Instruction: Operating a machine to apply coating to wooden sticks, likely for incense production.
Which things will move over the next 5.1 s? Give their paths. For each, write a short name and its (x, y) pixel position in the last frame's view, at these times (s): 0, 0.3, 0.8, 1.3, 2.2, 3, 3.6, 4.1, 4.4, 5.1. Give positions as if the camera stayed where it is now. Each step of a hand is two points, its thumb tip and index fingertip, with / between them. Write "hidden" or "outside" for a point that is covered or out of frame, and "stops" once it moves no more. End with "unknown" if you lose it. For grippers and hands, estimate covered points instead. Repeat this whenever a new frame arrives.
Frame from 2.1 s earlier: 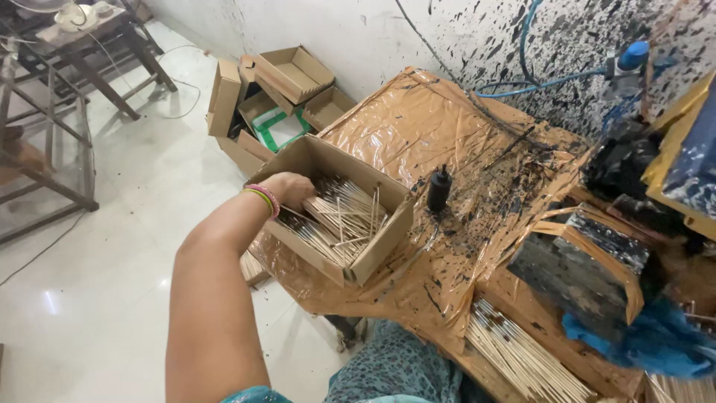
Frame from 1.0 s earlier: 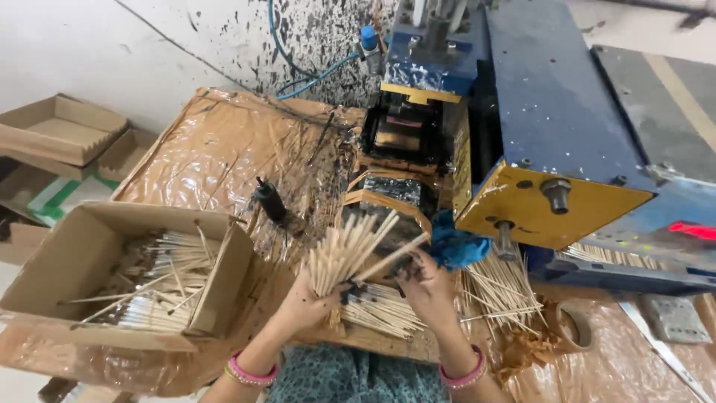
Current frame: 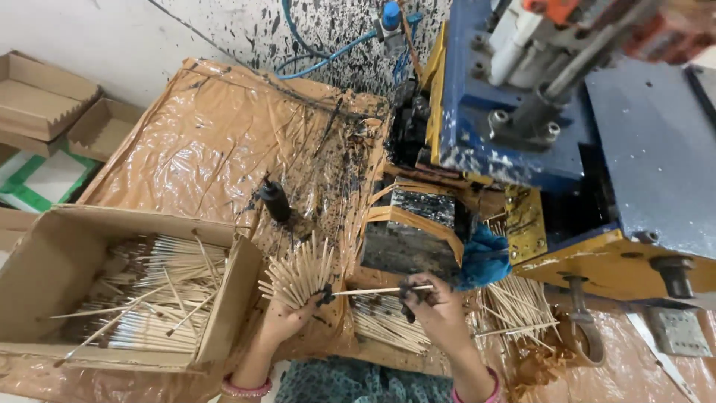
bundle of thin wooden sticks: (299, 278) (311, 185) (344, 145) (343, 145) (336, 246) (335, 173) (367, 296) (350, 143) (341, 139) (385, 287)
thin wooden stick: (378, 291) (395, 230) (418, 197) (425, 194) hidden hidden hidden hidden hidden hidden
thin wooden stick: hidden hidden hidden hidden (405, 271) (411, 199) hidden hidden hidden hidden
thin wooden stick: hidden hidden hidden hidden hidden hidden (415, 299) (414, 192) (413, 186) hidden
left hand: (315, 299)/(316, 283) (335, 227)/(336, 218) (363, 190)/(367, 187) (359, 191)/(363, 187) (344, 275)/(357, 246) (355, 206)/(355, 210) (344, 306)/(342, 295) (367, 181)/(370, 181) (361, 179)/(364, 181) (365, 308)/(378, 292)
right hand: (409, 297)/(412, 280) (453, 255)/(451, 240) (475, 237)/(469, 208) (511, 214)/(496, 202) (460, 275)/(460, 261) (475, 234)/(467, 218) (460, 303)/(465, 285) (469, 227)/(458, 201) (465, 216)/(460, 202) (464, 307)/(466, 284)

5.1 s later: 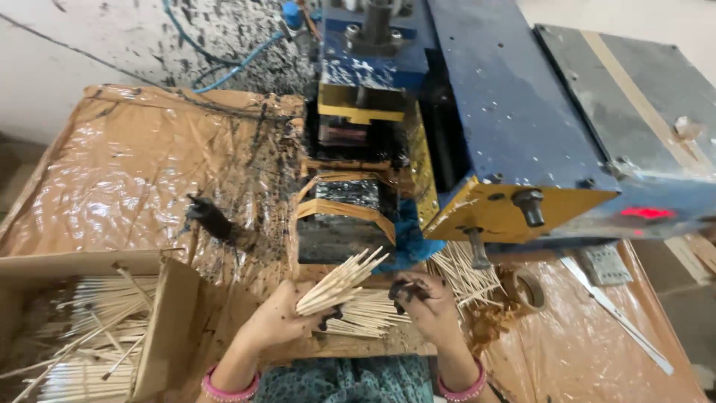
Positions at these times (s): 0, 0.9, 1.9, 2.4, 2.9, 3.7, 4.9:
bundle of thin wooden sticks: (333, 287) (266, 151) (256, 152) (266, 148) (230, 262) (270, 148) (254, 202)
left hand: (316, 312)/(327, 293) (293, 185)/(296, 182) (280, 196)/(282, 187) (287, 187)/(293, 182) (262, 280)/(265, 267) (294, 184)/(297, 178) (275, 236)/(274, 213)
right hand: (412, 291)/(410, 269) (398, 205)/(390, 192) (385, 216)/(371, 201) (393, 205)/(386, 189) (469, 283)/(475, 270) (393, 212)/(378, 189) (391, 245)/(385, 231)

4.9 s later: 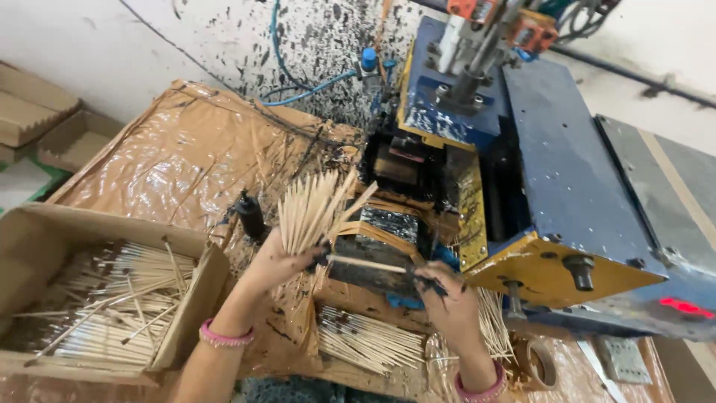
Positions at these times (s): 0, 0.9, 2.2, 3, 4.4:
bundle of thin wooden sticks: (309, 215) (283, 221) (320, 163) (320, 228) (327, 295)
thin wooden stick: (368, 264) (433, 252) hidden hidden hidden
left hand: (320, 250)/(324, 229) (305, 248)/(311, 246) (335, 199)/(340, 201) (326, 267)/(330, 245) (306, 312)/(311, 304)
right hand: (424, 283)/(422, 268) (474, 292)/(473, 279) (427, 239)/(425, 228) (431, 290)/(429, 278) (435, 325)/(441, 305)

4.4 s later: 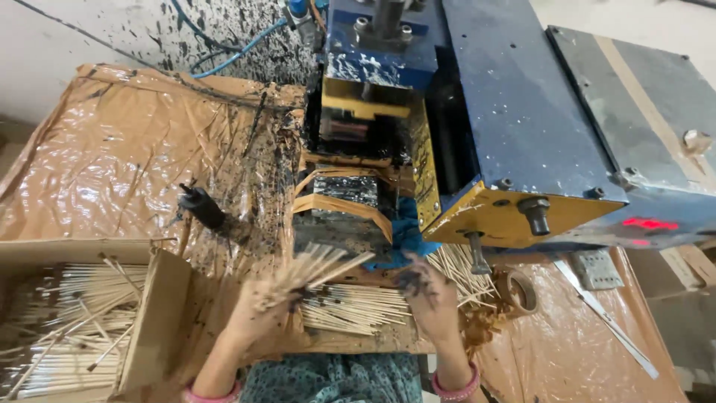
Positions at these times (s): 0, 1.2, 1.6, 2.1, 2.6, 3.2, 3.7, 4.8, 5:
bundle of thin wooden sticks: (302, 275) (229, 209) (337, 279) (271, 134) (256, 149) (337, 261) (269, 133) (323, 276) (260, 187)
thin wooden stick: (341, 268) (399, 211) hidden hidden hidden hidden hidden hidden hidden
thin wooden stick: hidden hidden (380, 282) (336, 185) (338, 184) hidden hidden hidden hidden
thin wooden stick: hidden hidden hidden hidden hidden (366, 275) (336, 180) hidden hidden
thin wooden stick: hidden hidden hidden hidden hidden hidden hidden (367, 268) (329, 226)
left hand: (284, 297)/(287, 288) (261, 233)/(267, 230) (312, 294)/(319, 283) (289, 175)/(291, 178) (281, 186)/(288, 188) (314, 288)/(320, 277) (288, 173)/(293, 167) (302, 291)/(301, 285) (275, 222)/(280, 205)
right hand: (415, 283)/(417, 263) (447, 247)/(446, 236) (414, 288)/(415, 262) (392, 205)/(377, 189) (399, 208)/(388, 191) (406, 270)/(409, 252) (393, 204)/(379, 185) (392, 269)/(393, 250) (387, 232)/(381, 218)

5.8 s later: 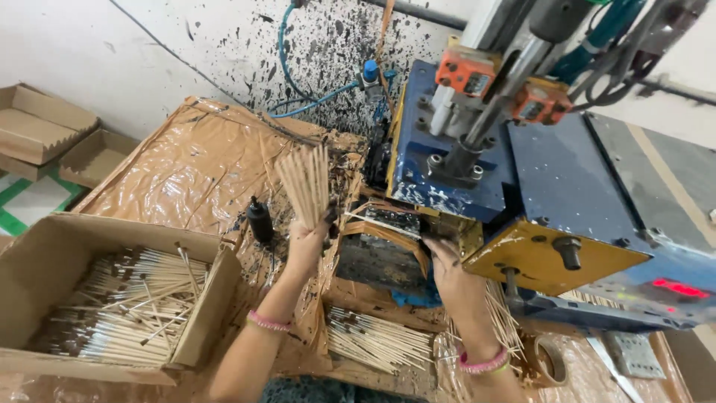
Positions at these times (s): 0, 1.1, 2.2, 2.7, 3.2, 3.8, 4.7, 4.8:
bundle of thin wooden sticks: (305, 188) (330, 171) (333, 242) (338, 169) (292, 219) (355, 258) (310, 199) (291, 246)
thin wooden stick: hidden hidden (378, 281) (385, 217) (407, 248) hidden hidden hidden
thin wooden stick: hidden hidden hidden hidden hidden (385, 286) (381, 228) (406, 254)
left hand: (325, 223)/(330, 224) (346, 203)/(349, 203) (332, 274)/(336, 266) (346, 202)/(347, 208) (309, 248)/(316, 244) (340, 290)/(341, 282) (319, 229)/(321, 226) (296, 263)/(299, 252)
right hand: (440, 259)/(434, 243) (434, 252)/(425, 228) (427, 291)/(425, 280) (432, 252)/(423, 226) (456, 281)/(453, 268) (427, 291)/(426, 279) (436, 253)/(429, 237) (458, 284)/(453, 267)

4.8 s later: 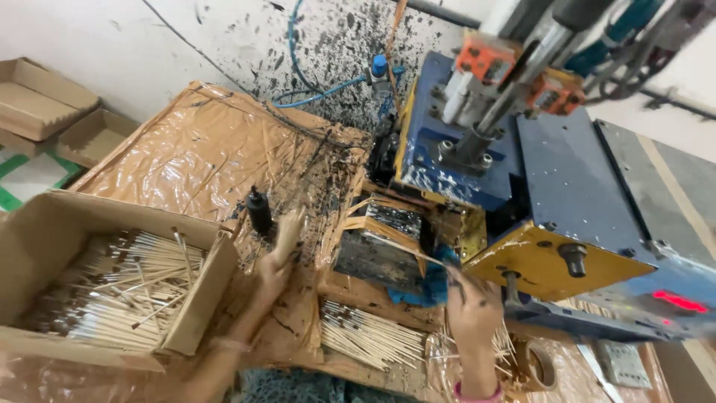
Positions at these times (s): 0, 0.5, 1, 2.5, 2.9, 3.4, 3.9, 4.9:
bundle of thin wooden sticks: (288, 237) (362, 291) (338, 154) (325, 146) (339, 147) (282, 275) (309, 174) (265, 239)
thin wooden stick: hidden (393, 301) (380, 207) hidden hidden hidden hidden hidden
left hand: (292, 254)/(296, 244) (339, 303)/(335, 295) (340, 190)/(343, 191) (335, 184)/(338, 184) (345, 187)/(350, 185) (283, 296)/(284, 287) (322, 207)/(324, 204) (290, 261)/(296, 261)
right hand: (456, 279)/(452, 263) (423, 311)/(421, 294) (422, 236)/(410, 215) (417, 233)/(409, 215) (427, 231)/(420, 212) (487, 323)/(494, 310) (420, 250)/(415, 236) (497, 316)/(503, 307)

